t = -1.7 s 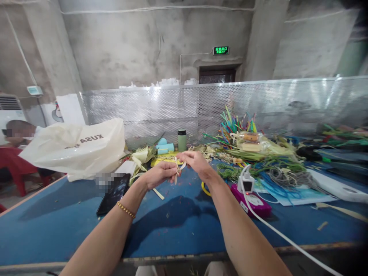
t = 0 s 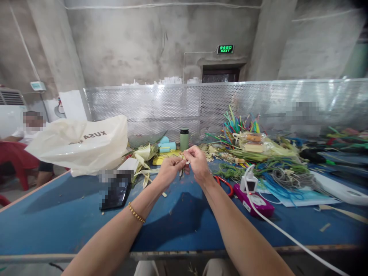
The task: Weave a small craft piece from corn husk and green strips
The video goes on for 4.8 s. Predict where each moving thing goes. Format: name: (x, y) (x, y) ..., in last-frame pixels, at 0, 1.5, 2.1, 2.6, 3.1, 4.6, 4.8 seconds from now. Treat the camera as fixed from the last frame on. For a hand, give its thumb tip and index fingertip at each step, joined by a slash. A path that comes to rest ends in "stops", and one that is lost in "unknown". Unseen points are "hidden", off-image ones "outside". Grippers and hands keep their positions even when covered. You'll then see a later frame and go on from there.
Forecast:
small knotted corn husk piece: (185, 163) (185, 167) (178, 157) (178, 158) (176, 158) (180, 157) (180, 156)
left hand: (190, 161)/(189, 170) (189, 166)/(190, 168) (173, 151)/(178, 155) (179, 157)/(181, 157) (179, 156)/(179, 161) (182, 164)/(184, 157) (183, 164)/(184, 156)
right hand: (182, 149)/(188, 154) (182, 152)/(186, 156) (180, 154)/(183, 159) (180, 154)/(182, 158) (179, 153)/(182, 161) (181, 152)/(181, 156) (182, 152)/(182, 156)

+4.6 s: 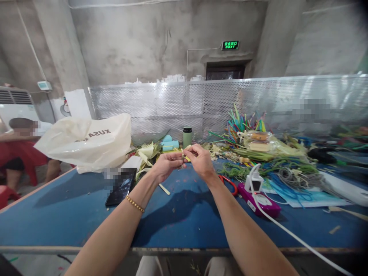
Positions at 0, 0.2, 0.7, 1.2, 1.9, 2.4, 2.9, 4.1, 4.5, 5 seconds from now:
small knotted corn husk piece: (183, 155) (184, 154) (186, 155) (183, 150) (181, 148) (183, 152) (184, 168) (186, 185) stops
long pale corn husk strip: (163, 188) (163, 188) (163, 188) (163, 188) (163, 188) (163, 188) (163, 188) (163, 188) (157, 179) (183, 150)
left hand: (186, 163)/(188, 155) (186, 163)/(187, 154) (186, 159)/(186, 160) (184, 155)/(186, 160) (181, 151)/(183, 157) (186, 154)/(187, 161) (184, 167)/(183, 170) (150, 167)/(150, 169) (151, 160)/(152, 162) (152, 163)/(150, 163)
right hand: (185, 150)/(185, 154) (186, 150)/(186, 154) (186, 151)/(186, 155) (183, 153)/(183, 155) (187, 151)/(185, 151) (183, 150)/(184, 154) (192, 147)/(190, 151) (180, 157)/(180, 162) (160, 187)/(166, 184) (176, 158)/(175, 163)

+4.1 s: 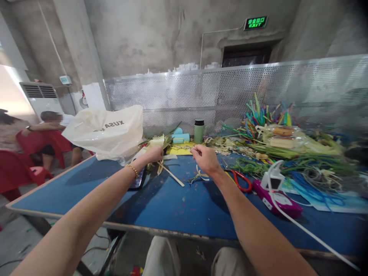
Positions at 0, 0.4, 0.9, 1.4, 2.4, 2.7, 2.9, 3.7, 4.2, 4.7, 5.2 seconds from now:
long pale corn husk strip: (171, 174) (170, 170) (197, 142) (195, 142) (187, 144) (184, 143) (182, 145) (181, 149) (183, 142) stops
left hand: (162, 159)/(162, 160) (162, 152)/(163, 154) (164, 154)/(162, 154) (198, 156)/(188, 160) (188, 154)/(186, 158) (187, 152)/(183, 157) (188, 152)/(185, 156) (192, 159)/(188, 158) (191, 158)/(191, 158) (191, 156)/(188, 159) (189, 154)/(187, 154)
right hand: (193, 150)/(192, 155) (172, 178)/(177, 175) (188, 150)/(187, 156) (188, 157)/(189, 158) (184, 158)/(188, 162) (185, 156)/(188, 162) (185, 155)/(187, 162) (188, 157)/(190, 162) (190, 155)/(191, 159) stops

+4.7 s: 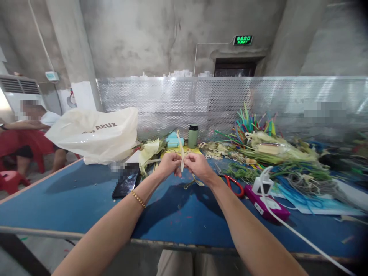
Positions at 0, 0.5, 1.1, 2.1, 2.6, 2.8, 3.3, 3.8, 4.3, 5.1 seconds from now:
long pale corn husk strip: (182, 152) (184, 149) (187, 158) (189, 161) (181, 163) (185, 162) (176, 153) (176, 150) (177, 145) (179, 144)
left hand: (186, 161)/(183, 164) (184, 159)/(182, 159) (189, 157)/(187, 164) (190, 163)/(185, 168) (184, 163)/(176, 166) (186, 165)/(180, 169) (178, 156)/(176, 159) (180, 152)/(177, 158) (181, 157)/(179, 160) (182, 156)/(180, 158)
right hand: (185, 161)/(187, 165) (187, 159)/(189, 164) (188, 152)/(190, 158) (216, 137)/(213, 143) (201, 153)/(201, 157) (204, 148)/(202, 151) (199, 154)/(198, 149) (179, 161)/(181, 165) (182, 160)/(184, 152) (181, 159)/(178, 160)

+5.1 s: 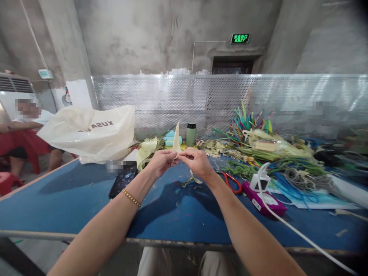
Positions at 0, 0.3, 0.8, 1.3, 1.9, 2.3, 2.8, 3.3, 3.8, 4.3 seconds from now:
long pale corn husk strip: (177, 142) (177, 139) (178, 139) (176, 139) (174, 140) (176, 139) (179, 138) (181, 138) (185, 139) (182, 138)
right hand: (179, 157)/(176, 158) (180, 155)/(180, 158) (181, 157)/(184, 157) (180, 156)/(180, 156) (179, 157)/(179, 158) (181, 157)/(182, 158) stops

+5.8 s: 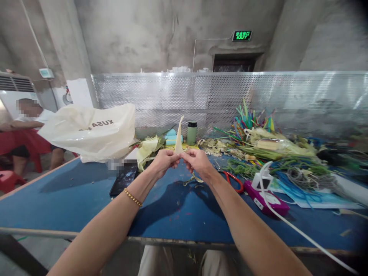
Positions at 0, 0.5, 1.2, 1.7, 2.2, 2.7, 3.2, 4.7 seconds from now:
right hand: (179, 152)/(185, 159) (177, 156)/(183, 160) (179, 156)/(183, 159) (184, 152)/(184, 153) (180, 156)/(179, 157) (179, 158)/(180, 160) stops

